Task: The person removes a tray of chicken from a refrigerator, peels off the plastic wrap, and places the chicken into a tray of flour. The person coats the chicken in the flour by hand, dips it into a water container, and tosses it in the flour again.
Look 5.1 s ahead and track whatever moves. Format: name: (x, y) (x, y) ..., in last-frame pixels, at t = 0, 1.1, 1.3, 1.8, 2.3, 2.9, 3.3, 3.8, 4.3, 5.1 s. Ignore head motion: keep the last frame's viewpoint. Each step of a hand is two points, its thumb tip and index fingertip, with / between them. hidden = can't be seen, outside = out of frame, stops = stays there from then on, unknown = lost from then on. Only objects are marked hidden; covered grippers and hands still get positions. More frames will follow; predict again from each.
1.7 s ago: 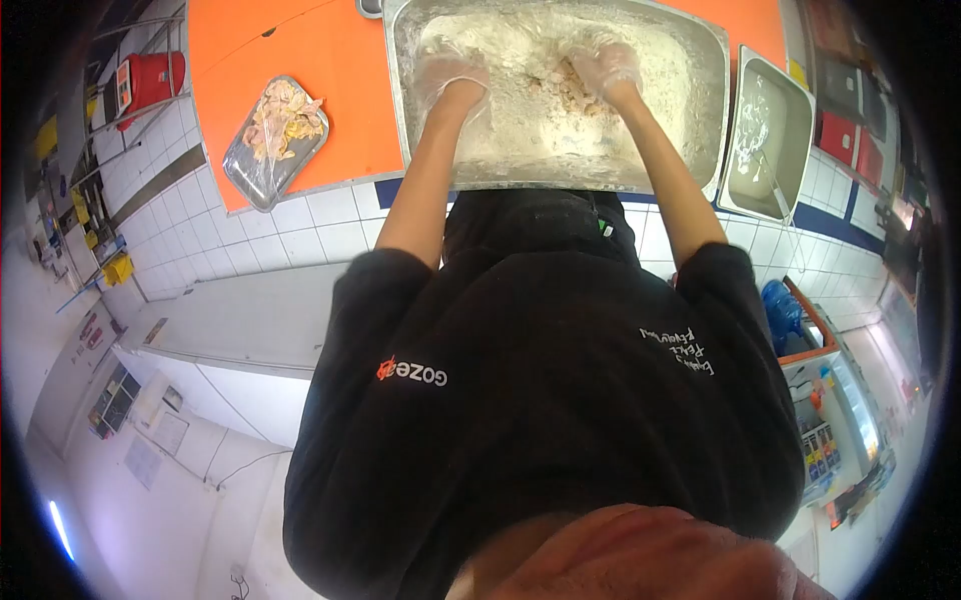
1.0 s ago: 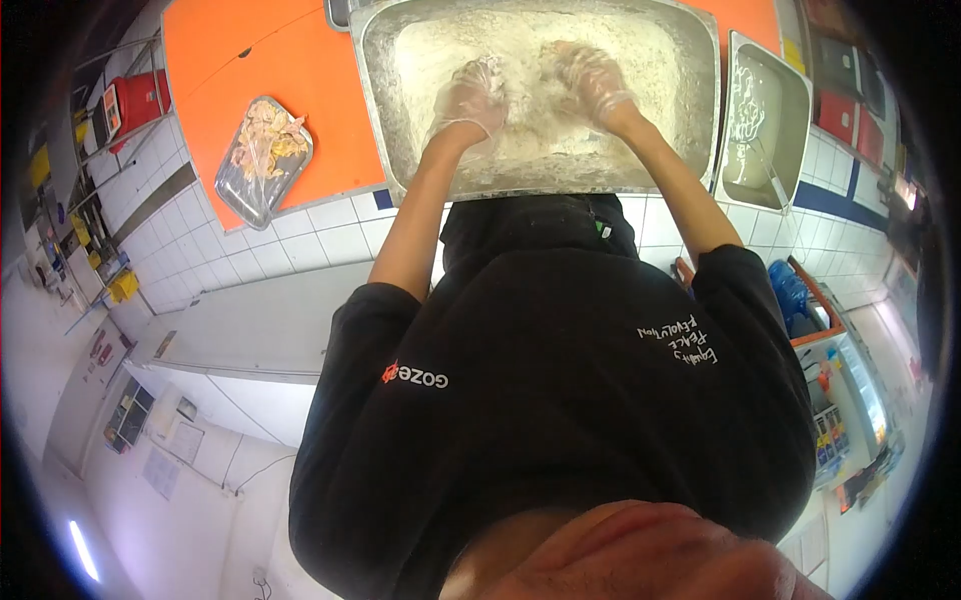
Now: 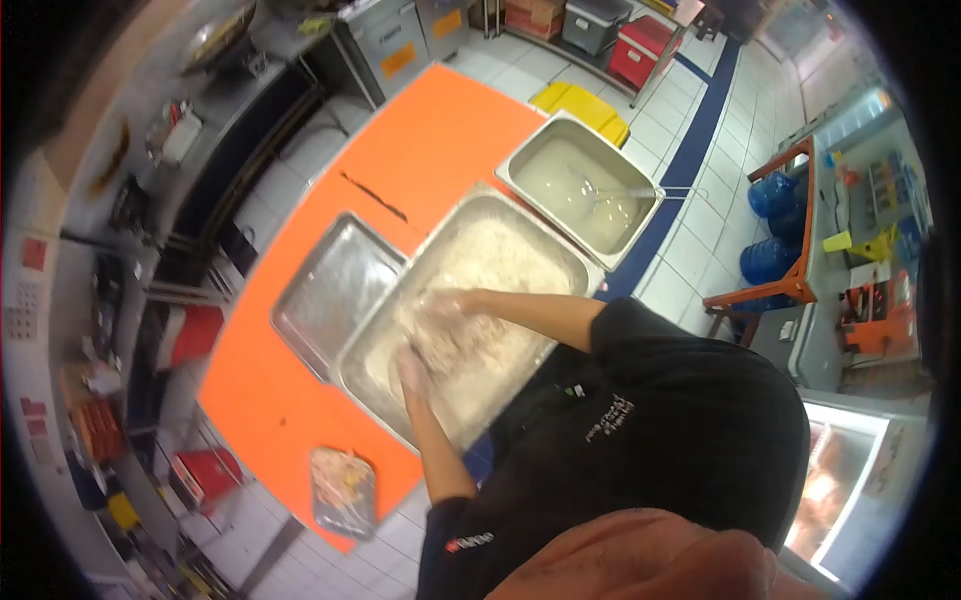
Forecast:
flour-coated chicken pieces: (446, 342) (433, 327) (433, 327) (432, 324) (449, 333) (455, 347) (463, 350) (445, 365) (445, 365) (431, 344)
left hand: (407, 342)/(414, 334) (463, 387)/(453, 388) (482, 385)/(476, 384) (397, 326)/(399, 336) (408, 339)/(389, 349) (412, 348)/(387, 352) (415, 348)/(389, 349) (435, 375)/(434, 380) (481, 385)/(479, 389) (433, 352)/(413, 352)
right hand: (432, 337)/(431, 322) (503, 337)/(497, 329) (483, 374)/(491, 368) (422, 308)/(419, 297) (454, 288)/(462, 269) (517, 259)/(506, 245) (541, 282)/(528, 269) (532, 298)/(535, 288) (484, 365)/(493, 362) (439, 334)/(446, 310)

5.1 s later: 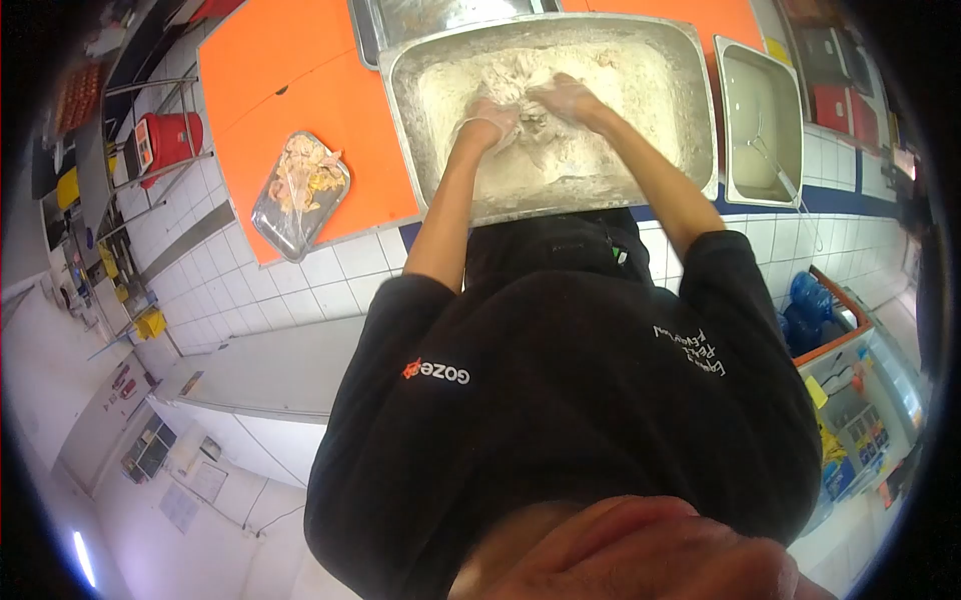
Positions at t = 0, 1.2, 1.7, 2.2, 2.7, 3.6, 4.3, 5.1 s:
flour-coated chicken pieces: (526, 99) (530, 102) (522, 104) (542, 120) (523, 109) (528, 110) (519, 107) (538, 117)
left hand: (515, 108)/(488, 94) (485, 114)/(473, 99) (473, 75)/(482, 72) (539, 126)/(513, 91) (475, 79)/(483, 86) (489, 133)/(493, 135) (493, 144)/(476, 122) (505, 136)/(495, 137)
right hand: (531, 98)/(552, 84) (562, 90)/(575, 89) (521, 40)/(513, 50) (561, 118)/(568, 108) (538, 74)/(566, 85) (589, 113)/(572, 109) (579, 109)/(570, 105) (573, 119)/(567, 109)

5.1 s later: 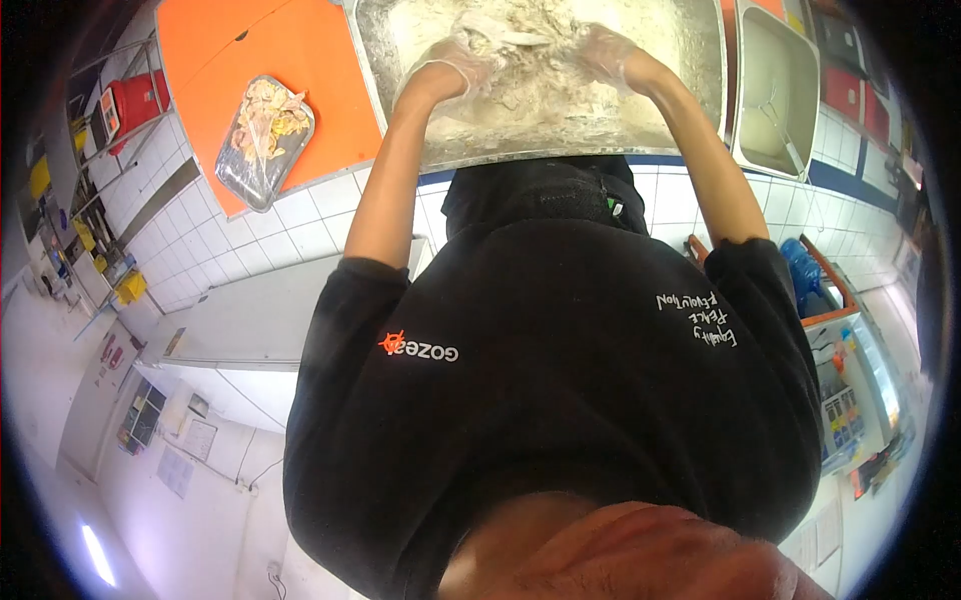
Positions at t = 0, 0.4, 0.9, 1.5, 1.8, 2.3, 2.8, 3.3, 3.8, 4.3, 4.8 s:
flour-coated chicken pieces: (526, 51) (523, 40) (513, 30) stops
left hand: (486, 71)/(475, 72) (467, 61)/(453, 32) (523, 90)/(532, 70) (599, 125)/(596, 105) (614, 136)/(609, 112) (618, 118)/(622, 102) (569, 23)/(583, 20) (539, 8)/(557, 5) outside (525, 8)/(546, 6) outside
right hand: (567, 56)/(559, 44) (586, 27)/(582, 12) (660, 28)/(588, 17) (617, 42)/(588, 29) (593, 50)/(599, 23) (683, 47)/(645, 25) (588, 29)/(569, 15) (560, 6)/outside outside outside (519, 27)/(506, 22)

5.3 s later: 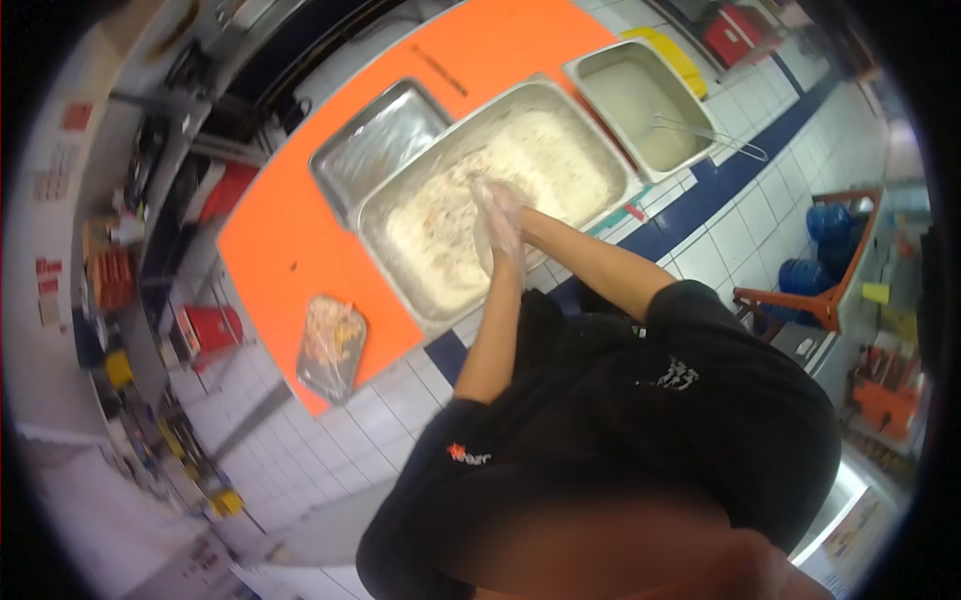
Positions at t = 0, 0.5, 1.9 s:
left hand: (472, 186)/(479, 176) (510, 216)/(519, 187) outside
right hand: (477, 178)/(464, 179) (810, 168)/(802, 173) outside

